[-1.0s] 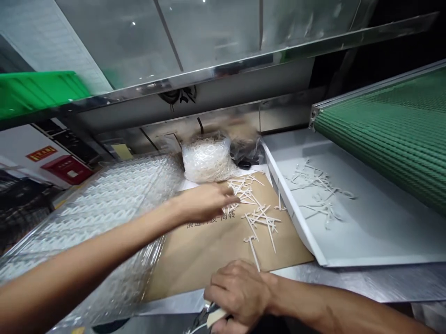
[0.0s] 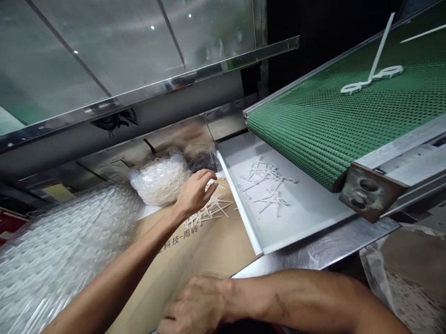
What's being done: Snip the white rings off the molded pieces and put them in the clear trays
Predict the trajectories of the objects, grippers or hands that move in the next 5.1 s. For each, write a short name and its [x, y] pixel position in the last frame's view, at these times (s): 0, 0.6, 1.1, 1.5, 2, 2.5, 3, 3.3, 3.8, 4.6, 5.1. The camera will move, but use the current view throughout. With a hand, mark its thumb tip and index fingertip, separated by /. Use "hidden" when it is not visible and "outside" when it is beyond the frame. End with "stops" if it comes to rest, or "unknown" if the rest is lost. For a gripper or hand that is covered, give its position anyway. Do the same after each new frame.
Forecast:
cream-handled cutters: hidden hidden [165, 330] outside outside [173, 275] [178, 258] [178, 256] [178, 257] [179, 257] [181, 256]
white molded piece with stem: hidden hidden [257, 183] [205, 185] [197, 244] [182, 236] [189, 238] [191, 237] [195, 238] [198, 237] [237, 223]
white plastic ring: hidden hidden hidden hidden [185, 262] [154, 248] [150, 255] [152, 255] [152, 256] [151, 258] [155, 256]
white plastic ring: hidden hidden hidden hidden [197, 233] [197, 229] [197, 224] [199, 223] [200, 224] [202, 224] [239, 234]
left hand: [218, 184]/[219, 182] [249, 199]/[254, 193] [245, 196]/[247, 194] [198, 199]/[199, 204] [184, 261]/[181, 258] [160, 249]/[159, 242] [155, 258]/[150, 248] [156, 258]/[152, 247] [157, 259]/[152, 250] [157, 258]/[155, 249] [158, 258]/[157, 248]
right hand: outside/[171, 329] outside/[171, 320] outside/[175, 315] outside/[177, 323] outside [169, 284]/[168, 282] [176, 262]/[177, 264] [175, 261]/[178, 266] [175, 260]/[179, 268] [176, 260]/[182, 271] [179, 260]/[187, 271]

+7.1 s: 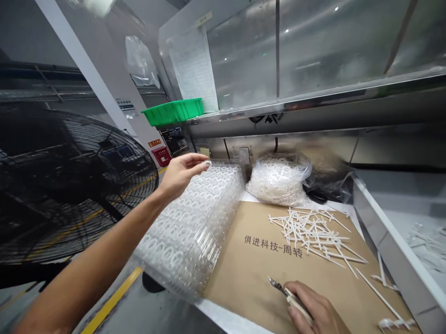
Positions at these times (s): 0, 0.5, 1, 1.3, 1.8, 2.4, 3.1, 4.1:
cream-handled cutters: [289, 296] [288, 304] [287, 312] [277, 326] outside [289, 310] [305, 266] [305, 267]
white molded piece with stem: [387, 311] [387, 311] [387, 311] [387, 311] [380, 304] [280, 221] [289, 243] [291, 246]
white plastic ring: [207, 164] [225, 157] hidden hidden hidden hidden hidden hidden
white plastic ring: [387, 324] [387, 324] [387, 324] [387, 324] [330, 273] [281, 229] [280, 240] [283, 243]
left hand: [210, 166]/[208, 159] [231, 157]/[229, 156] [235, 157]/[236, 156] [294, 206]/[294, 201] [398, 331]/[380, 322] [291, 236]/[285, 224] [283, 245]/[285, 233] [286, 249]/[289, 237]

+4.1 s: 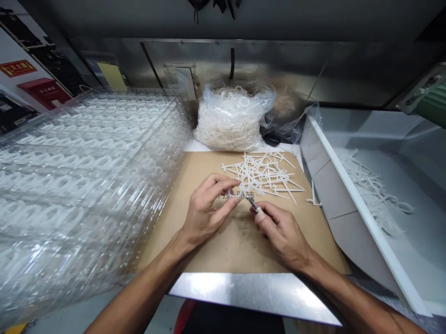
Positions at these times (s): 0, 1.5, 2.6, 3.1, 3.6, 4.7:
cream-handled cutters: [256, 209] [254, 206] [253, 212] hidden hidden [234, 250]
white molded piece with stem: [244, 191] [293, 209] stops
white plastic ring: [235, 191] [234, 188] [108, 246] [154, 83] [159, 79] hidden
left hand: [237, 198]/[242, 183] [237, 196]/[239, 180] [49, 236]/[74, 213] [164, 84]/[161, 83] [165, 78]/[166, 82] [366, 197]/[369, 199]
right hand: [257, 212]/[252, 217] [256, 211]/[257, 226] [254, 217]/[251, 228] unknown

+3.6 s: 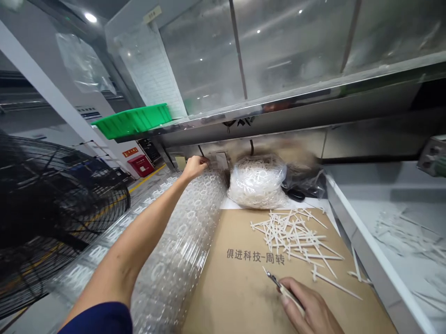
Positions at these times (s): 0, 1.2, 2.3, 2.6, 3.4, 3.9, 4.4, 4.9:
cream-handled cutters: hidden [267, 328] [269, 320] [278, 294] [275, 303] stops
white molded piece with stem: hidden [442, 271] outside [279, 263] [252, 270] [261, 273] stops
white plastic ring: hidden hidden outside [267, 262] [251, 277] [243, 285] stops
left hand: [210, 163]/[210, 164] [434, 278]/[444, 281] outside [271, 268]/[269, 266] [235, 270]/[236, 283] [242, 272]/[245, 289] [244, 276]/[245, 291] [244, 277]/[245, 291]

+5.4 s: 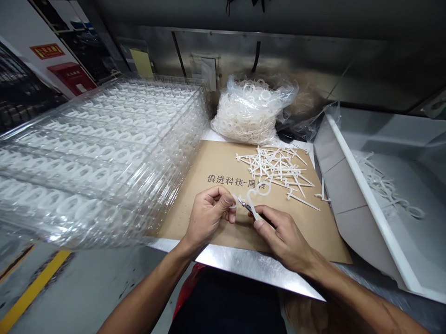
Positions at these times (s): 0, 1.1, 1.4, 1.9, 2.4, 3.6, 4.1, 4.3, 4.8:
cream-handled cutters: [255, 214] [255, 218] [254, 217] [252, 216] [252, 214] hidden hidden hidden [247, 219]
white molded piece with stem: [251, 195] [251, 195] [251, 195] [307, 229] stops
white plastic ring: [231, 201] [231, 202] [232, 202] [233, 202] [232, 201] [154, 51] [197, 79] [194, 74] hidden
left hand: [234, 193]/[231, 205] [234, 210]/[233, 194] [235, 211]/[235, 194] [235, 209]/[234, 195] [235, 208]/[234, 196] [154, 46]/[159, 41] [204, 80]/[201, 81] [197, 77]/[201, 79] [115, 76]/[133, 78]
right hand: [256, 219]/[251, 223] [255, 218]/[254, 234] [255, 217]/[256, 236] [254, 215]/[255, 234] [254, 215]/[260, 236] unknown

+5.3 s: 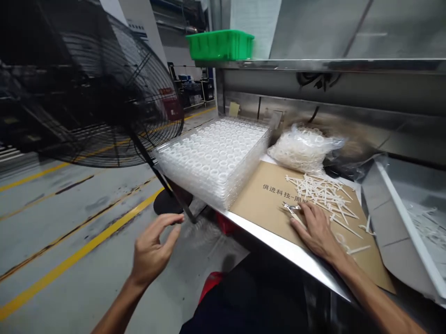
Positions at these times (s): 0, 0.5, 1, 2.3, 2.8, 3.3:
left hand: [180, 227]/[184, 219] [216, 295]/[223, 290] [214, 304]/[224, 297] unknown

